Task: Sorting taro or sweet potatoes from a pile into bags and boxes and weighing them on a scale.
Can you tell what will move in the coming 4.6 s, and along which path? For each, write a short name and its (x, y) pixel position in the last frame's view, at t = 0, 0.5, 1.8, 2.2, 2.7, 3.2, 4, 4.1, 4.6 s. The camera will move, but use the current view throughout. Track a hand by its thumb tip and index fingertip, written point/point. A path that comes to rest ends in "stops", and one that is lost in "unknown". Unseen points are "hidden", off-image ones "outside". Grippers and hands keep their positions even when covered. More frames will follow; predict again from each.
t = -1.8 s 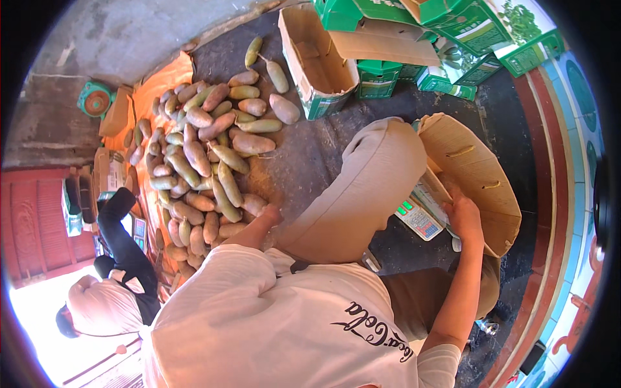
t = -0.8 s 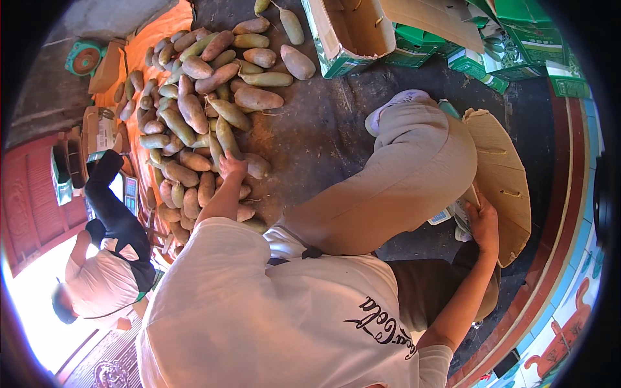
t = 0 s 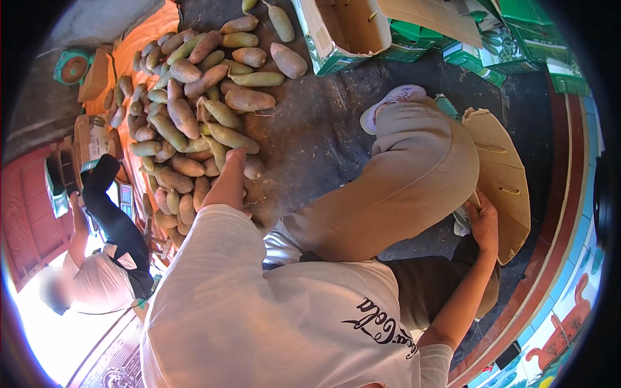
long green root vegetable: (223, 113) (221, 114) (371, 55) (516, 194) (487, 190) stops
yellow-green root vegetable with a long tail: (217, 151) (217, 151) (217, 151) (217, 151) (217, 151) (217, 151) (234, 143) (258, 145) (410, 44)
dull green root vegetable: (233, 139) (241, 149) stops
left hand: (251, 143)/(241, 148) (235, 132)/(220, 116) (359, 103)/(335, 75) (519, 208)/(518, 180) (291, 83)/(289, 73) (238, 164)/(216, 160) (253, 163)/(233, 154) (263, 163)/(248, 151) (404, 90)/(402, 35)
right hand: (470, 204)/(471, 192) (470, 204)/(471, 193) (460, 197)/(465, 187) (458, 194)/(464, 183) (460, 196)/(465, 187) (466, 201)/(470, 192) (469, 203)/(472, 192) (467, 199)/(472, 188) (461, 193)/(469, 183)

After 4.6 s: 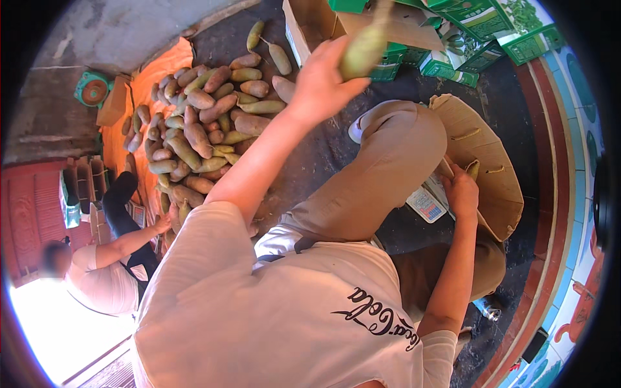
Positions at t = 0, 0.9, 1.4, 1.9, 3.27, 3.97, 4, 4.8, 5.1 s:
yellow-green root vegetable with a long tail: (364, 50) (465, 166) stops
reddish-brown root vegetable: (254, 185) (254, 185) (259, 181) (249, 186) (438, 81) hidden hidden hidden hidden
dull green root vegetable: (250, 162) (250, 162) (250, 162) (250, 162) hidden hidden hidden (260, 143) (265, 141)
open cardboard box with rope handles: (475, 167) (477, 169) (485, 168) (488, 161) (478, 171) (476, 168) (477, 168) (482, 164) (485, 162)
left hand: (366, 84)/(355, 44) (289, 114)/(284, 107) (262, 193)/(252, 192) (269, 188)/(256, 197) (435, 79)/(429, 67) (303, 92)/(304, 89) (297, 100)/(298, 99) (264, 155)/(253, 149) (270, 157)/(261, 144)
right hand: (447, 179)/(454, 169) (445, 174)/(451, 167) (453, 180)/(459, 170) (457, 186)/(462, 181) (439, 175)/(448, 171) (440, 173)/(450, 173) (442, 174)/(452, 174) (449, 181)/(457, 171) (453, 184)/(459, 178)

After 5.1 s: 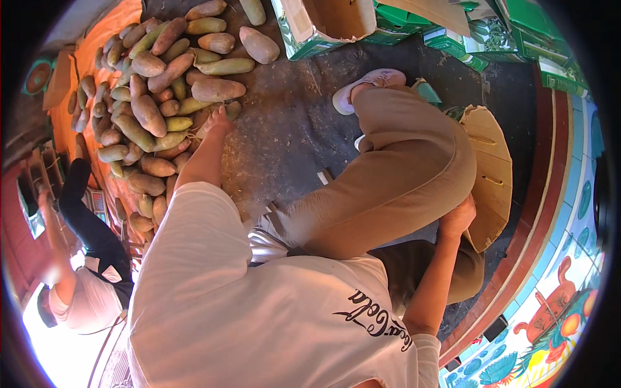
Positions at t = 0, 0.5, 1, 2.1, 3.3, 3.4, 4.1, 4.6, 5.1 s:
dull green root vegetable: (230, 112) (246, 136) (294, 89) hidden hidden hidden hidden hidden hidden
large brown root vegetable: hidden hidden hidden hidden (201, 189) (201, 189) (210, 184) (234, 68) (469, 141)
open cardboard box with rope handles: (488, 177) (485, 178) (475, 176) (477, 172) (478, 185) (477, 184) (475, 175) stops
left hand: (235, 122)/(223, 107) (244, 139)/(245, 129) (282, 90)/(272, 62) (343, 143)/(363, 119) (129, 167)/(126, 153) (118, 171)/(115, 157) (196, 194)/(183, 173) (254, 110)/(230, 56) (478, 181)/(513, 159)
right hand: (449, 188)/(457, 183) (447, 186)/(457, 185) (436, 181)/(447, 184) (439, 169)/(443, 161) (452, 208)/(469, 204) (452, 209)/(469, 206) (455, 203)/(467, 198) (445, 194)/(450, 191) (441, 195)/(449, 191)

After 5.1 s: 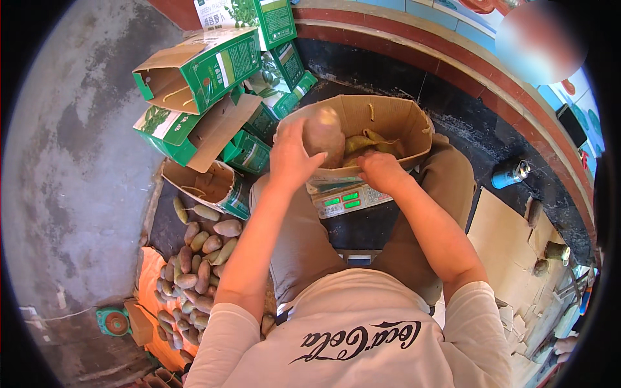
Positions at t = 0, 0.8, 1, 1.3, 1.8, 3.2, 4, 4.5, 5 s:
large brown root vegetable: (324, 137) (358, 137) stops
thick green root vegetable: hidden hidden hidden hidden hidden (307, 142) (327, 165) stops
open cardboard box with rope handles: (355, 139) (355, 139) (355, 138) (358, 139) (360, 136) (359, 137) (354, 136) (357, 136) (366, 130)
left hand: (320, 153)/(299, 119) (286, 317)/(283, 314) (294, 321)/(291, 318) (307, 329)/(304, 326) (322, 334)/(319, 332) (304, 160)/(303, 129) (286, 321)/(279, 316) (325, 349)/(317, 340) (332, 343)/(321, 333)
right hand: (364, 177)/(366, 168) (368, 171)/(368, 165) (371, 169)/(372, 163) (375, 167)/(378, 161) (380, 163)/(381, 153) (367, 170)/(364, 167) (366, 174)/(367, 168) (372, 165)/(371, 155) (379, 158)/(380, 144)

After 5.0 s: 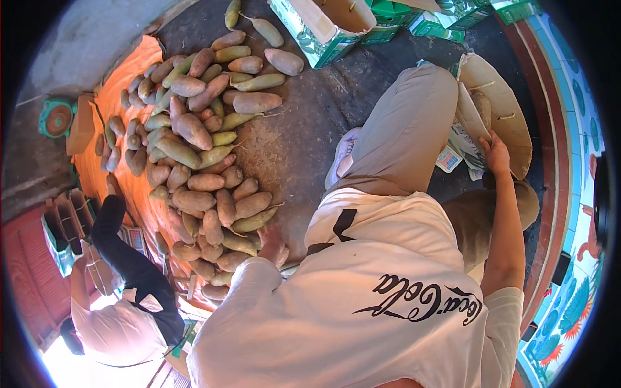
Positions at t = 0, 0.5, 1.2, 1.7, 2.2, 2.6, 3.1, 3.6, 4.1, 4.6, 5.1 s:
large brown root vegetable: (481, 108) (481, 108) (481, 108) (481, 108) (481, 108) (481, 108) (481, 108) (481, 108) (474, 121) (473, 119) (482, 128)
thick green root vegetable: (465, 107) (465, 107) (465, 107) (465, 107) (465, 107) (465, 107) (465, 107) (465, 107) (465, 107) (465, 107) (456, 98)
long olive-green root vegetable: hidden hidden hidden hidden (257, 224) (298, 63) (505, 95) (473, 126) (473, 131) stops
open cardboard box with rope handles: (493, 116) (492, 115) (492, 115) (488, 114) (489, 115) (490, 113) (502, 121) (519, 129) (530, 138) (533, 141) (521, 130)
left hand: (287, 248)/(281, 230) (277, 250)/(277, 244) (280, 254)/(281, 250) (267, 244)/(269, 237) (261, 216)/(253, 201) (274, 70)/(254, 59) (491, 69)/(484, 54) (465, 103)/(465, 95) (472, 103)/(477, 109) (459, 111)/(473, 104) (454, 104)/(460, 91)
right hand: (483, 140)/(489, 133) (482, 140)/(488, 131) (484, 140)/(490, 130) (480, 141)/(485, 133) (475, 140)/(479, 133) (495, 135)/(492, 133) (519, 137)/(518, 140) (528, 150)/(526, 151) (535, 160)/(533, 160) (539, 164)/(535, 165) (534, 153)/(530, 155)

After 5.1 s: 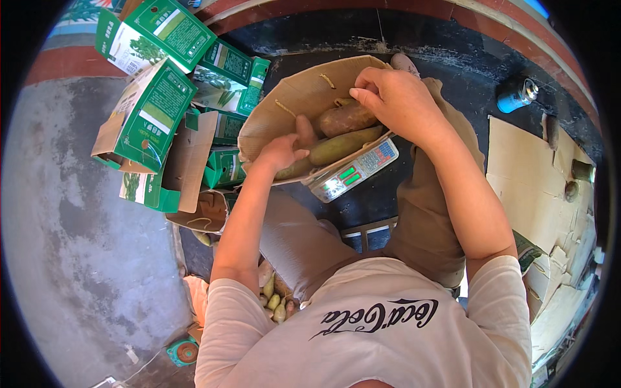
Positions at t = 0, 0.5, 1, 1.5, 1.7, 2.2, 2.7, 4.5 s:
thick green root vegetable: (291, 169) (301, 146) (294, 141) (285, 139) (285, 139) (285, 139) (285, 139) hidden
left hand: (307, 154)/(299, 131) (292, 166)/(286, 140) (287, 159)/(285, 141) (270, 175)/(266, 161) (234, 212)/(231, 204) (279, 281)/(279, 280) (329, 304)/(325, 301) (329, 333)/(319, 340)
right hand: (361, 92)/(369, 91) (360, 93)/(368, 92) (358, 94)/(368, 94) (349, 91)/(359, 87) (347, 94)/(357, 90) (355, 124)/(364, 116) (359, 119)/(365, 112) unknown

